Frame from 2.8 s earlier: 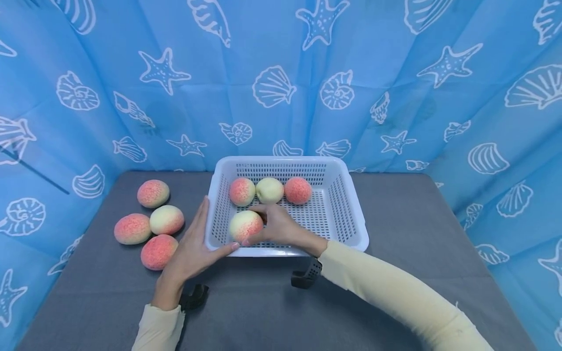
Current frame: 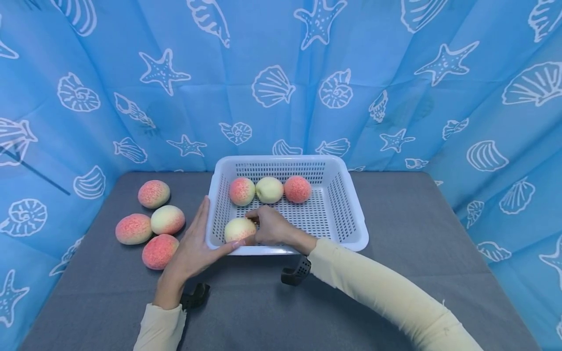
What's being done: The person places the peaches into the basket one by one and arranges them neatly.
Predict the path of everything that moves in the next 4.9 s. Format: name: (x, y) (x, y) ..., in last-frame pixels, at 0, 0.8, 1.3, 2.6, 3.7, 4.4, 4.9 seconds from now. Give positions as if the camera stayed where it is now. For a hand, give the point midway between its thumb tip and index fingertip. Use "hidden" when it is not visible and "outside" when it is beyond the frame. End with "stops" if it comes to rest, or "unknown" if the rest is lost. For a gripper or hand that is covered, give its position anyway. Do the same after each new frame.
left hand: (228, 217) (229, 217) (228, 217) (228, 217) (196, 213) (153, 247) (158, 253)
right hand: (247, 232) (251, 229) (260, 219) (350, 221) stops

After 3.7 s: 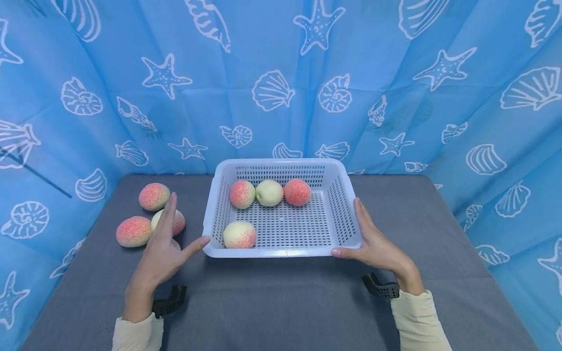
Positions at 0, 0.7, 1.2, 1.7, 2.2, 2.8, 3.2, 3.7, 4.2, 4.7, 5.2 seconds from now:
mostly red peach: (160, 254) (160, 254) (161, 255) (160, 254) (178, 238) (253, 219) (277, 226) (275, 234) (275, 235) (271, 234) (270, 233)
left hand: (196, 216) (153, 250) (159, 255) (161, 254) (175, 241) (251, 219) (281, 222) (283, 232) (286, 234) (279, 230) (278, 228)

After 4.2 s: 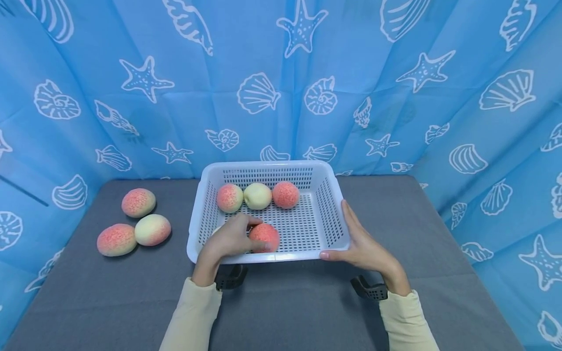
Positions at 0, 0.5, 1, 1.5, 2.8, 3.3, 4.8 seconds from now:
left hand: (274, 238) (267, 234) (267, 232) (267, 237) (223, 213) (154, 214) (166, 221)

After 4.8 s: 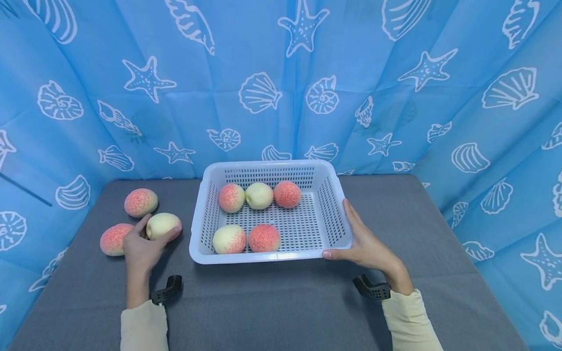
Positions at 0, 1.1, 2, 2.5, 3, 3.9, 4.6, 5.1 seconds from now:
pale yellow peach with pink tip: (163, 227) (166, 206) (302, 229) (301, 233) (297, 236) stops
left hand: (168, 220) (169, 204) (314, 225) (313, 232) (308, 237) (304, 232) (275, 221) (238, 211)

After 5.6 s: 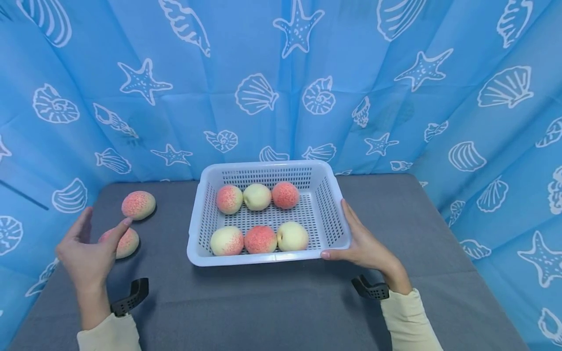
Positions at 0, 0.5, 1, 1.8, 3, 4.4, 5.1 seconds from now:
oval pink and yellow peach: (119, 242) (119, 242) (118, 243) (115, 240) (225, 207) (242, 212) (244, 215)
left hand: (116, 212) (111, 235) (118, 238) (115, 236) (231, 202) (253, 210) (244, 205)

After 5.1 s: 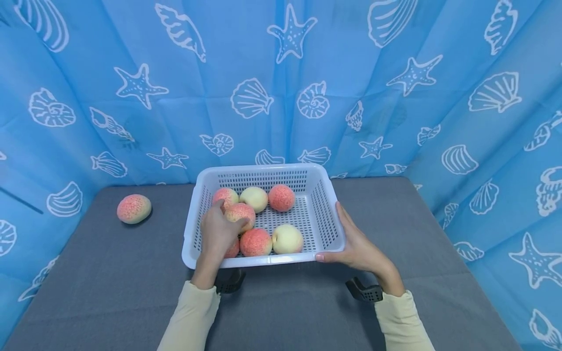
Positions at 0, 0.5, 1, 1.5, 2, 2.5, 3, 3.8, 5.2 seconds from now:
speckled pink and yellow peach: (133, 209) (133, 209) (133, 209) (133, 209) (134, 208) (133, 209) (127, 186) (269, 205) (272, 208)
left hand: (239, 208) (194, 198) (122, 209) (124, 212) (134, 212) (134, 209) (129, 189) (268, 204) (281, 211)

